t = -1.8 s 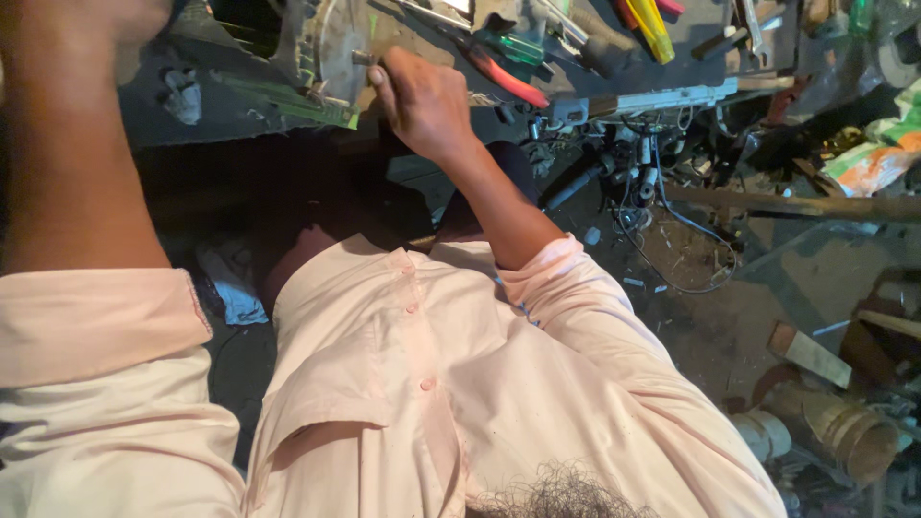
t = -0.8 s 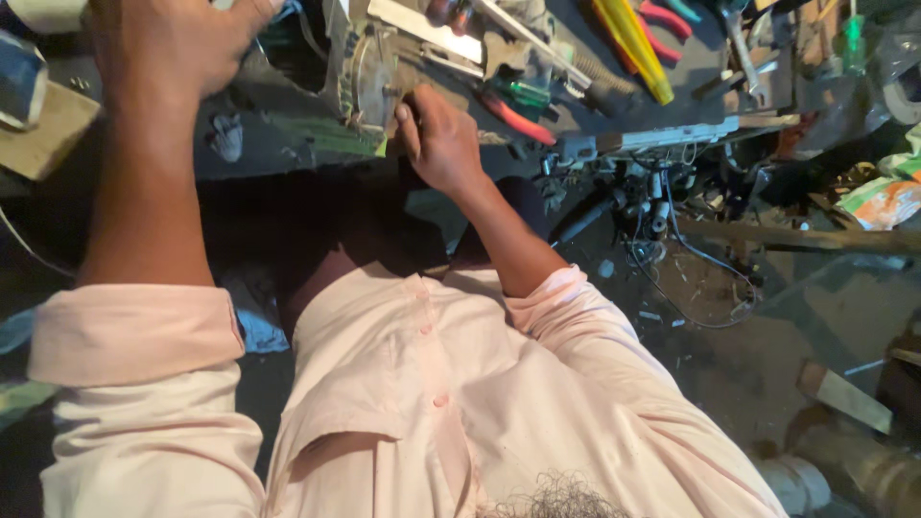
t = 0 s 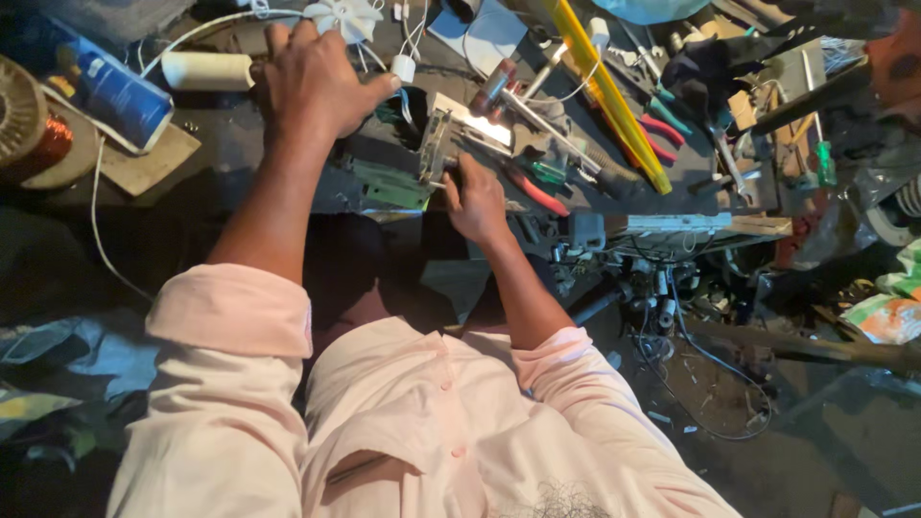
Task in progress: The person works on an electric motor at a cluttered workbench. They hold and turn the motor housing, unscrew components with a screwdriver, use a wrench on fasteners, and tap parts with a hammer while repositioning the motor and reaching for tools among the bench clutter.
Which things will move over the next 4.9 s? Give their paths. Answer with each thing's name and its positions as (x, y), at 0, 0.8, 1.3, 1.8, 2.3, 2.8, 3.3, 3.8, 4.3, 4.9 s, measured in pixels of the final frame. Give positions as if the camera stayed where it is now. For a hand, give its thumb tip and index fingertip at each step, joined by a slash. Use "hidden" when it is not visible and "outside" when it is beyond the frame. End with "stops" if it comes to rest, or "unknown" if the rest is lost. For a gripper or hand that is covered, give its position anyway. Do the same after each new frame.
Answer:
electric motor with green base and silver end cover: (386, 141) (373, 128) (375, 133) (374, 136) (379, 145) (390, 163) (397, 166) (405, 166) (390, 148) (378, 137)
small silver open-ended wrench: hidden hidden hidden hidden hidden hidden hidden (687, 38) (617, 159) (497, 190)
left hand: (393, 87)/(336, 62) (369, 81)/(312, 57) (373, 92)/(324, 55) (371, 96)/(318, 64) (365, 115)/(317, 79) (401, 123)/(339, 85) (410, 125)/(351, 90) (422, 119)/(361, 73) (395, 103)/(338, 50) (371, 91)/(327, 45)
right hand: (446, 178)/(457, 172) (441, 184)/(450, 175) (440, 195)/(450, 189) (438, 193)/(449, 187) (563, 156)/(551, 135) (680, 49)/(678, 35) (680, 53)/(688, 31) (690, 46)/(701, 46) (629, 179)/(625, 164) (505, 196)/(499, 194)

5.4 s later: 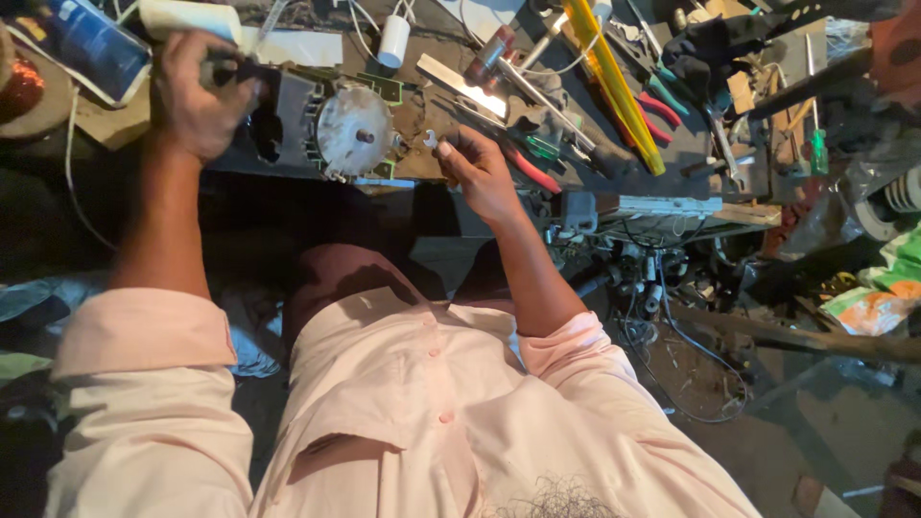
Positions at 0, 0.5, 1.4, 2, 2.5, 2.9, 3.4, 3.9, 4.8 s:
electric motor with green base and silver end cover: (319, 124) (297, 96) (300, 91) (305, 88) (311, 98) (314, 95) (312, 92) (320, 101) (327, 116)
small silver open-ended wrench: (443, 148) (425, 129) (385, 83) (365, 119) (394, 101) (415, 88) (394, 118) (402, 114) (416, 107)
right hand: (441, 146)/(438, 153) (420, 129)/(430, 139) (383, 87)/(382, 79) (359, 189)/(366, 158) (308, 88)/(327, 70) (438, 57)/(447, 71) (411, 159)/(414, 145) (331, 163)/(341, 138) (436, 72)/(463, 86)

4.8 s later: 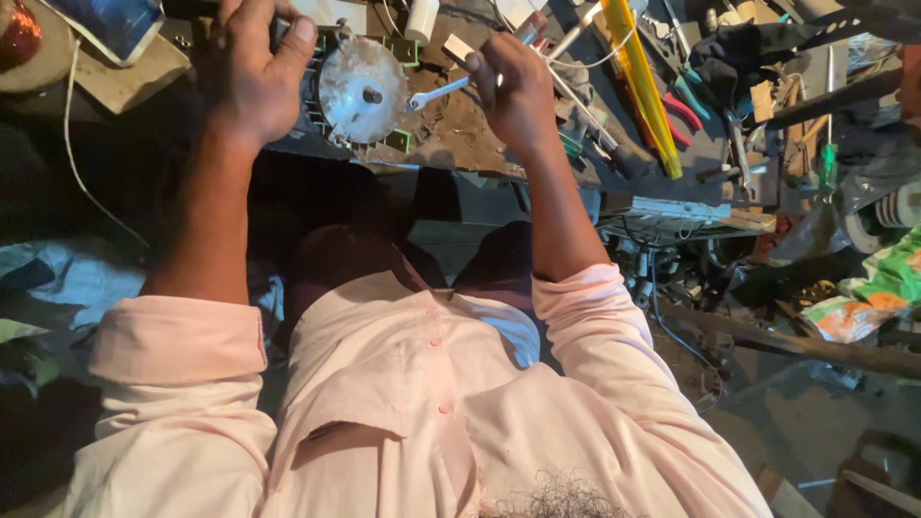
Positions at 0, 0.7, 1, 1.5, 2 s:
electric motor with green base and silver end cover: (350, 92) (347, 93) (349, 96) (358, 106) (364, 110)
small silver open-ended wrench: (443, 91) (445, 114) (447, 125) (447, 146) (444, 157)
left hand: (302, 33)/(292, 22) (317, 24)/(297, 17) (321, 27)/(301, 17) (337, 39)/(320, 19) (350, 46)/(335, 25)
right hand: (469, 55)/(494, 72) (454, 123)/(484, 125) (455, 140)/(479, 141) (462, 159)/(479, 167) (460, 174)/(475, 181)

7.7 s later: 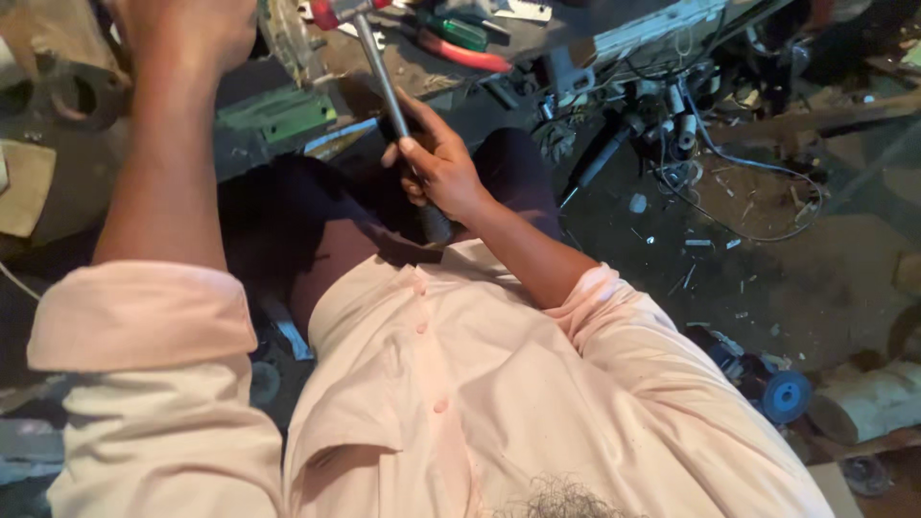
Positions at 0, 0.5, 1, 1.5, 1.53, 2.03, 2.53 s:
small silver open-ended wrench: hidden (352, 33) (352, 33) (332, 10) (331, 10) (338, 11) outside
red-headed hammer with steel shaft and black grip: (386, 94) (385, 127) outside outside stops
right hand: (405, 137)/(411, 85) (407, 162)/(407, 106) outside (379, 49)/(383, 37) (379, 47)/(383, 36) (370, 38)/(381, 30) (379, 34)/(384, 11)

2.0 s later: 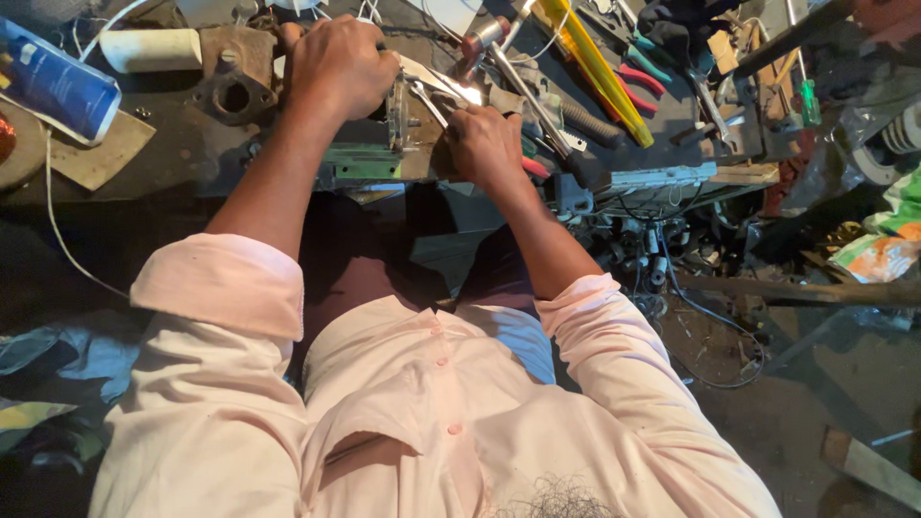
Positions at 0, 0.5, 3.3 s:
small silver open-ended wrench: (433, 109) (454, 87) (408, 169)
left hand: (391, 55)/(375, 54) (393, 52)/(381, 51) (359, 88)/(349, 68)
right hand: (447, 133)/(456, 130) (456, 133)/(466, 119) (412, 191)/(410, 196)

